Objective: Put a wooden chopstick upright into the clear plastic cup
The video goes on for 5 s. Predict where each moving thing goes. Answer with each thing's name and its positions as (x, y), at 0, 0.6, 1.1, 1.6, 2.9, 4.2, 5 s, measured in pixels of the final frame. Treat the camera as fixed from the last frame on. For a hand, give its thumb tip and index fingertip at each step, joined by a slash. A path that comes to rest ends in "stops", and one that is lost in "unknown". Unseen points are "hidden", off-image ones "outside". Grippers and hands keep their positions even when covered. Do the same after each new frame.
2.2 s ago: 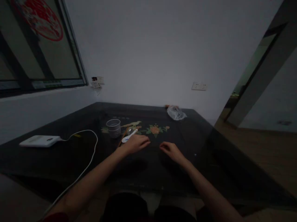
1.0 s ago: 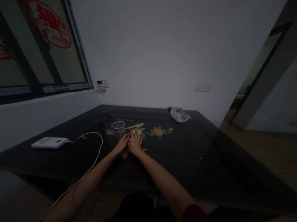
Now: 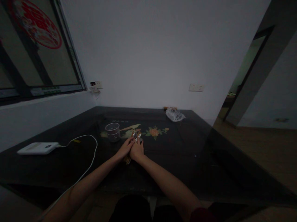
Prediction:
bundle of chopsticks and spoons: (133, 146) (156, 147) (162, 148) stops
clear plastic cup: (113, 132) (113, 132) (113, 132) (113, 132) (113, 132) (115, 131) (146, 132)
left hand: (134, 141)/(135, 138) (158, 145)/(159, 141) (164, 145)/(165, 141) (162, 144)/(162, 139) (158, 136)/(158, 129) (111, 131)/(113, 131) (140, 134)/(143, 130)
right hand: (130, 148)/(130, 141) (154, 150)/(153, 142) (161, 151)/(158, 142) (161, 150)/(159, 142) (162, 141)/(160, 137) (116, 140)/(119, 130) (147, 140)/(149, 130)

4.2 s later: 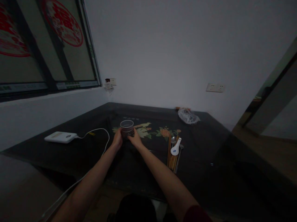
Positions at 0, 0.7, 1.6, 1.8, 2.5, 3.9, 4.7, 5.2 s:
clear plastic cup: (127, 129) (159, 132) (160, 143) stops
left hand: (123, 128)/(125, 128) (153, 135)/(155, 131) (157, 150)/(158, 138) (157, 150)/(158, 139) (158, 150)/(158, 139) (154, 144)/(155, 136) (156, 147)/(157, 148) (169, 169)/(172, 170)
right hand: (128, 137)/(131, 127) (159, 141)/(162, 131) (163, 150)/(165, 141) (163, 150)/(165, 141) (163, 150)/(166, 142) (165, 149)/(169, 138) (178, 138)/(176, 139) (177, 136)/(175, 138)

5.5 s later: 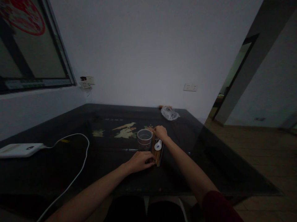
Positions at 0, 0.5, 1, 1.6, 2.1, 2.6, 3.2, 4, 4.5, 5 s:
wooden chopstick: hidden hidden hidden (152, 141) (155, 135) (154, 137) (156, 132) (146, 123) stops
left hand: (154, 164)/(155, 161) (153, 164)/(154, 160) (152, 163)/(153, 160) (152, 162)/(154, 159) (150, 162)/(154, 161) (142, 146)/(143, 146) (146, 146)/(138, 130) (147, 146)/(143, 135) stops
right hand: (154, 130)/(155, 131) (153, 130)/(154, 131) (149, 130)/(150, 131) (152, 124)/(153, 126) (155, 123)/(155, 125) (154, 126)/(154, 127) (156, 124)/(155, 124) (144, 117)/(145, 120) (143, 119)/(144, 121) (166, 125)/(164, 127)

